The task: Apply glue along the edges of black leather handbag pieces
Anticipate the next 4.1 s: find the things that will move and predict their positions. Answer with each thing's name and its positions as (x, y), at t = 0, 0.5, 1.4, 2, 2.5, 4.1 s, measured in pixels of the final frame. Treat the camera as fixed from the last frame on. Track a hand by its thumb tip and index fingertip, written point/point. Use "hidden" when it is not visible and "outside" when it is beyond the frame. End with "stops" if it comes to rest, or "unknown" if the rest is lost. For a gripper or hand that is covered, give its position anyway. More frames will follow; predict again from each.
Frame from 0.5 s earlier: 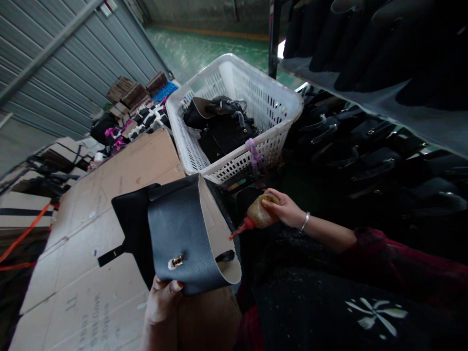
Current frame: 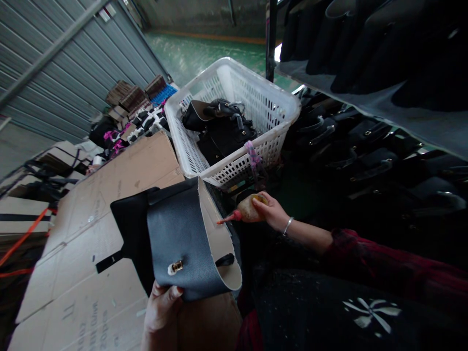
glue squeeze bottle with red nozzle: (249, 210) (247, 195) (261, 218) (262, 213) (262, 221) (270, 215)
right hand: (252, 199)/(255, 201) (249, 186)/(253, 188) (261, 208)/(265, 208) (263, 204)/(267, 204) (261, 210)/(265, 210) (270, 205)/(265, 204)

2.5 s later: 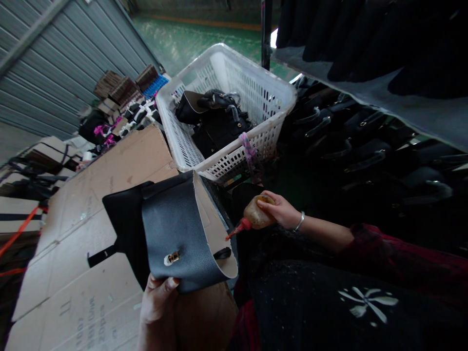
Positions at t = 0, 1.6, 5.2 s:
black leather handbag piece with gold clasp: (183, 232) (173, 230) (159, 234)
glue squeeze bottle with red nozzle: (257, 214) (264, 207) (244, 186)
left hand: (173, 278)/(162, 263) (133, 227)/(148, 219) (161, 265)/(165, 251)
right hand: (255, 203)/(260, 203) (265, 197)/(260, 197) (246, 176)/(251, 178)

